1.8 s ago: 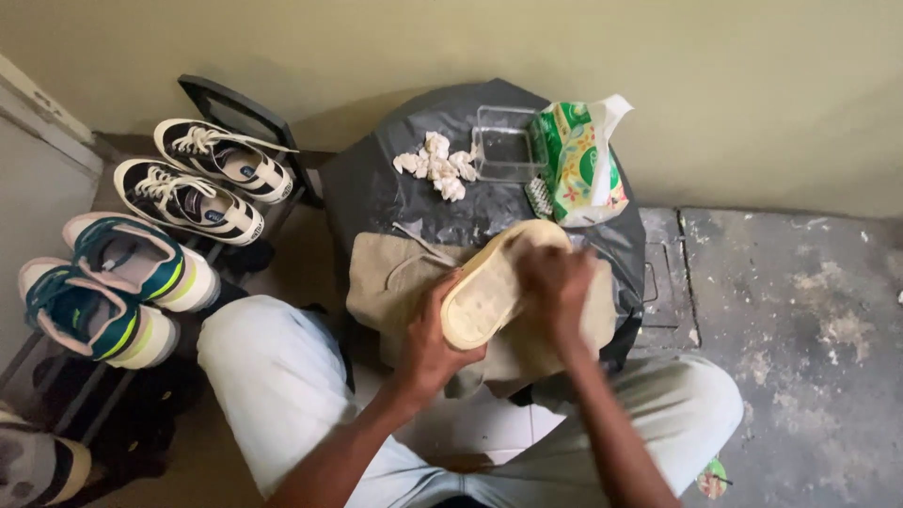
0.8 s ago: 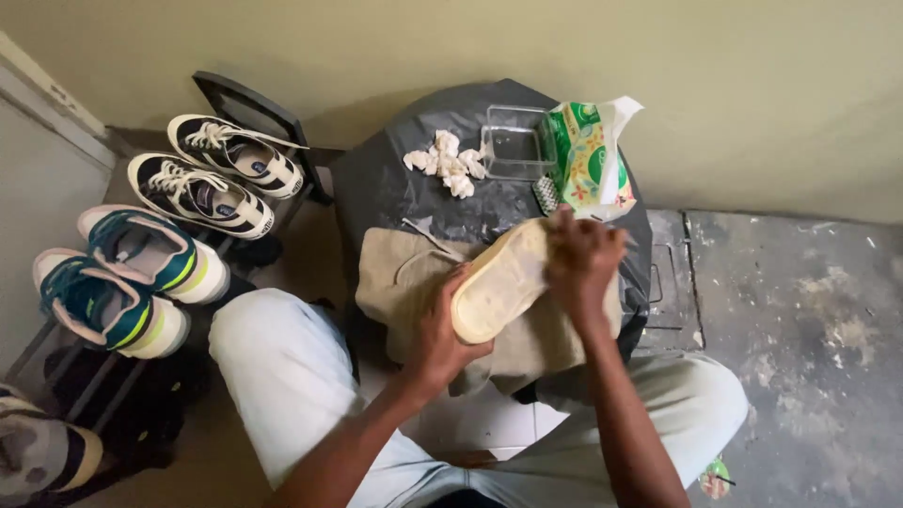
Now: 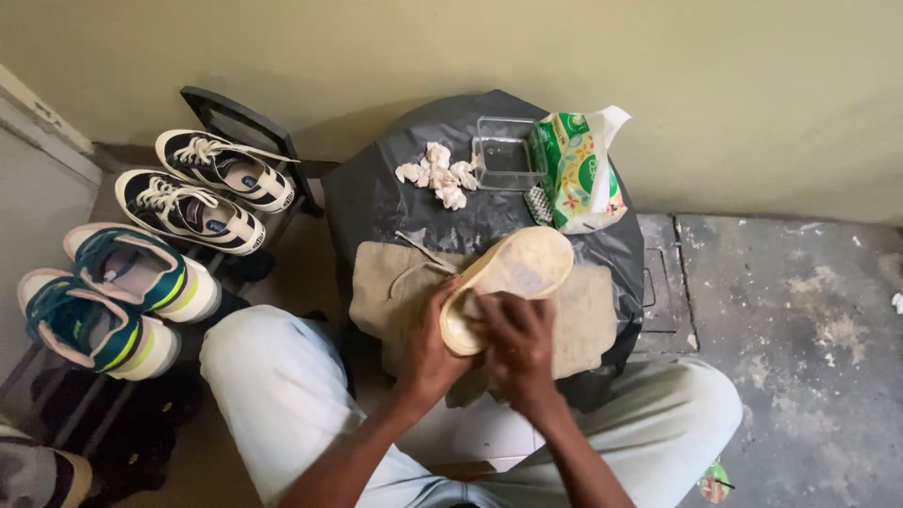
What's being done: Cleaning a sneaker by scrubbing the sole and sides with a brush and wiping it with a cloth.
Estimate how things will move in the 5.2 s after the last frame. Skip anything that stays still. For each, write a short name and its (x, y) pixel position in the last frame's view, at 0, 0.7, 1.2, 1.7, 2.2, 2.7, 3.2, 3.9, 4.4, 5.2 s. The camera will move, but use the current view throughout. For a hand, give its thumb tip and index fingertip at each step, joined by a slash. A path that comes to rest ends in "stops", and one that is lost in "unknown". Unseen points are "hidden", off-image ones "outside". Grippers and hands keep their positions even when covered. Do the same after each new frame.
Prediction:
sneaker with cream rubber sole: (505, 282) (506, 283) (504, 284) (502, 281) (503, 283) (504, 284) (506, 286) (510, 296) (513, 313) (516, 311)
brown block brush with white bristles: (476, 305) (511, 291) (509, 282) (509, 270) (490, 275) (475, 284) (483, 308) (562, 291) (515, 304) (584, 278)
left hand: (488, 349)/(455, 281) (487, 349)/(457, 280) (488, 354)/(457, 277) (487, 350)/(458, 280) (482, 353)/(457, 281) (487, 345)/(458, 275) (488, 345)/(460, 275) (489, 363)/(462, 282) (486, 372)/(470, 294) (485, 373)/(474, 294)
right hand: (490, 332)/(477, 299) (532, 308)/(519, 288) (524, 298)/(520, 279) (526, 292)/(520, 272) (501, 288)/(492, 262) (495, 307)/(476, 281) (502, 325)/(487, 302) (558, 310)/(571, 283) (516, 318)/(523, 290) (593, 288)/(591, 267)

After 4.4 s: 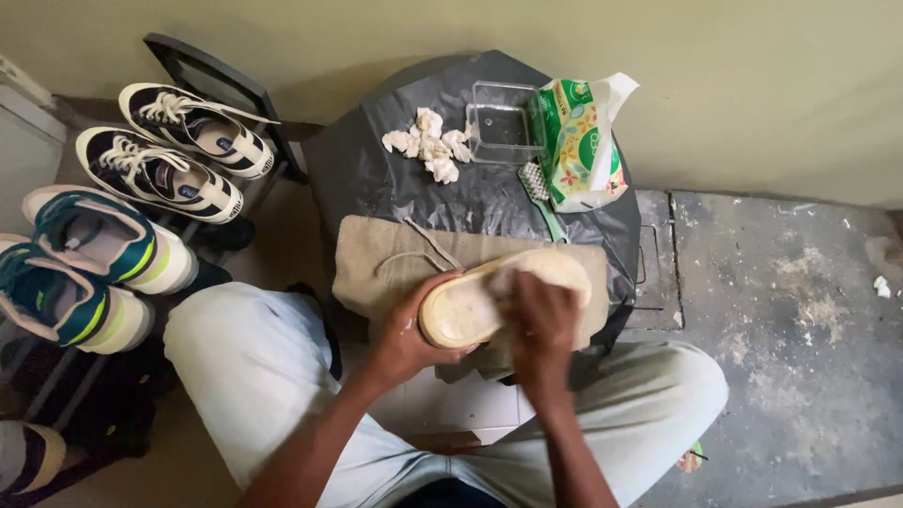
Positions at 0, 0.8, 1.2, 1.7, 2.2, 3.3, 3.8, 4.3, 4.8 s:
brown block brush with white bristles: (505, 286) (578, 260) (504, 308) (537, 307) (507, 309) (455, 336) (430, 311) (423, 310) (520, 257)
left hand: (473, 356)/(458, 275) (471, 358)/(463, 276) (473, 359)/(462, 278) (473, 356)/(457, 275) (475, 351)/(454, 273) (471, 361)/(455, 274) (466, 344)/(451, 272) (458, 335)/(449, 277) (480, 357)/(455, 278)
right hand: (505, 301)/(514, 273) (586, 271)/(586, 248) (511, 336)/(516, 302) (558, 316)/(546, 296) (524, 374)/(512, 298) (479, 344)/(461, 321) (455, 330)/(429, 298) (452, 329)/(421, 297) (520, 273)/(524, 247)

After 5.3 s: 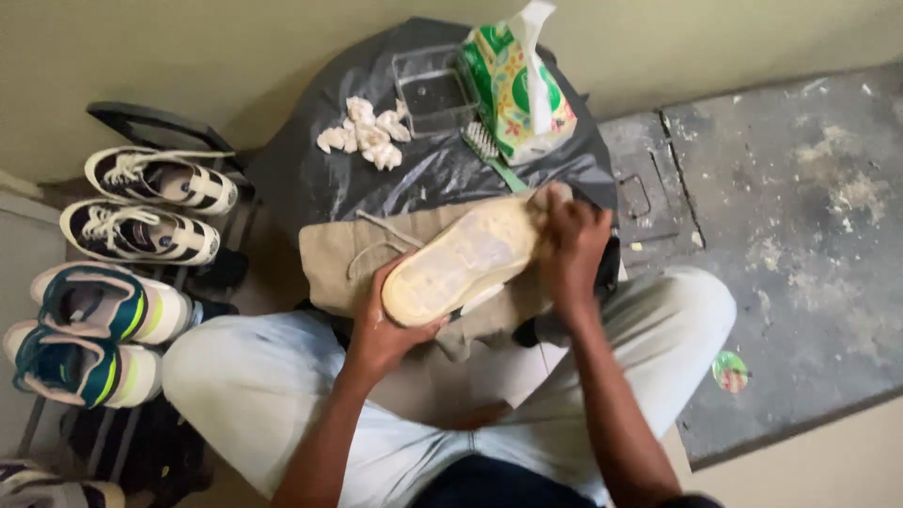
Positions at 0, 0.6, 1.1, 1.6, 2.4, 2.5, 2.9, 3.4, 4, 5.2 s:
sneaker with cream rubber sole: (467, 258) (470, 258) (468, 260) (470, 265) (474, 270) (474, 271) (471, 269) (469, 272) (413, 285) (390, 278)
brown block brush with white bristles: (556, 199) (481, 233) (521, 210) (527, 203) (439, 281) (482, 246) (431, 269) (455, 250) (532, 227) hidden
crumpled white tissue: (348, 127) (348, 127) (348, 127) (348, 127) (348, 127) (348, 127) (348, 127) (348, 127) (348, 127) (331, 115)
left hand: (449, 326)/(407, 258) (452, 324)/(413, 253) (450, 325)/(410, 254) (447, 332)/(413, 261) (448, 334)/(420, 271) (449, 333)/(424, 271) (445, 337)/(420, 272) (447, 339)/(418, 274) (384, 338)/(378, 306) (343, 299)/(350, 259)
right hand: (551, 227)/(549, 193) (486, 245)/(473, 224) (532, 222)/(523, 202) (526, 216)/(528, 187) (460, 296)/(451, 269) (506, 265)/(498, 239) (465, 280)/(444, 256) (484, 265)/(469, 242) (537, 221)/(546, 207) (335, 121)/(339, 112)

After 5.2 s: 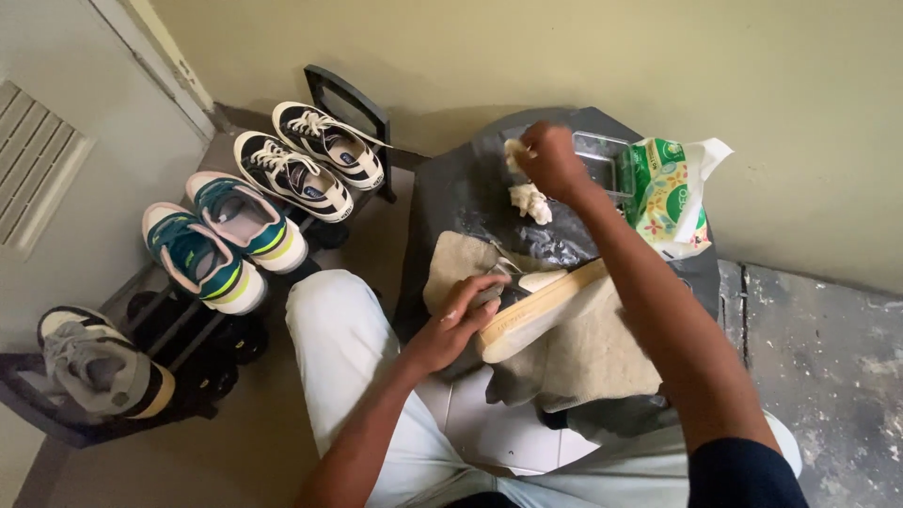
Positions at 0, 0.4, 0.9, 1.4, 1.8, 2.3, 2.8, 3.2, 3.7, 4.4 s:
crumpled white tissue: (516, 152) (604, 279) (595, 282) (573, 285) hidden hidden hidden (607, 250) (565, 294) (619, 290)
left hand: (498, 303)/(511, 273) (515, 294)/(507, 278) (513, 292)/(505, 283) (511, 287)/(506, 282) (508, 285)/(505, 283) (507, 285)/(504, 283) (501, 288)/(493, 294) (502, 284)/(492, 299) stops
right hand: (515, 158)/(520, 152) (596, 276)/(592, 264) (603, 294)/(598, 267) (584, 299)/(574, 278) (545, 340)/(507, 315) (573, 325)/(541, 292) (599, 300)/(569, 277) (632, 269)/(611, 250) (557, 321)/(558, 296) (620, 292)/(618, 284)

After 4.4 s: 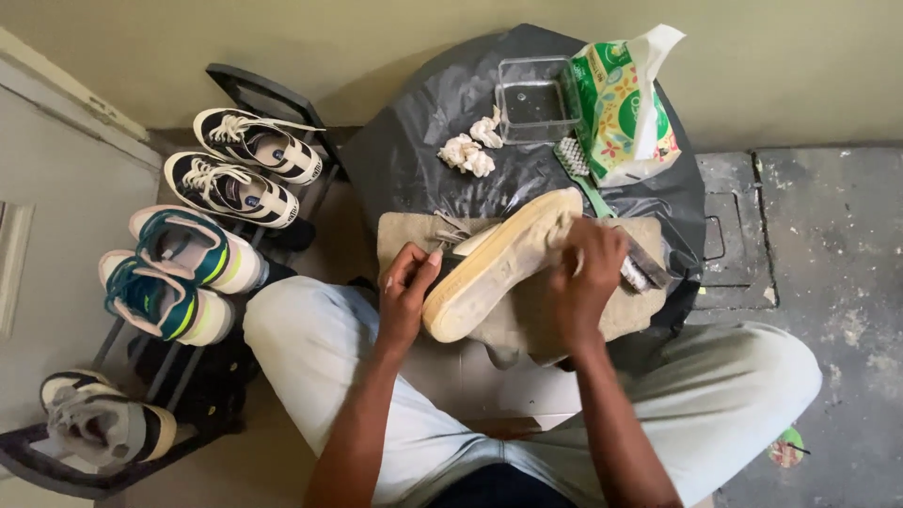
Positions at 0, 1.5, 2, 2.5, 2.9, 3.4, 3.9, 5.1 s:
crumpled white tissue: (567, 236) hidden (516, 268) (549, 228) (554, 215) (527, 235) (477, 296) (543, 247)
left hand: (435, 255)/(432, 276) (436, 259)/(437, 279) (435, 257)/(434, 279) (436, 265)/(435, 284) (437, 257)/(428, 274) (433, 250)/(438, 242) (429, 254)/(433, 225) (439, 253)/(431, 216)
right hand: (573, 236)/(566, 228) (525, 276)/(504, 262) (530, 285)/(515, 263) (560, 231)/(554, 215) (569, 218)/(560, 206) (542, 239)/(528, 228) (497, 309)/(480, 291) (558, 261)/(546, 246)

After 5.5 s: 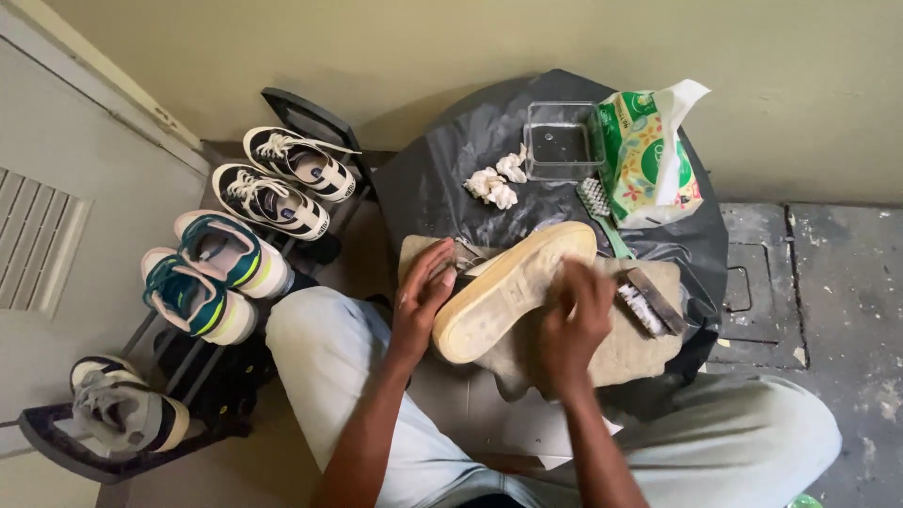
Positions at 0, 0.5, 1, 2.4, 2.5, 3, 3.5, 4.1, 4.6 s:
crumpled white tissue: (560, 268) (578, 247) (565, 255) hidden hidden hidden (585, 228) (514, 308) (594, 281)
left hand: (454, 276)/(448, 240) (454, 275)/(450, 240) (454, 275)/(450, 242) (445, 273)/(456, 264) (441, 273)/(453, 263) (441, 280)/(457, 272) (445, 278)/(462, 271) (458, 284)/(472, 278) (443, 274)/(453, 267)
right hand: (571, 284)/(562, 264) (589, 250)/(582, 234) (579, 262)/(569, 246) (475, 327)/(448, 314) (491, 307)/(461, 291) (505, 314)/(464, 304) (597, 229)/(579, 211) (519, 329)/(513, 309) (597, 279)/(605, 264)

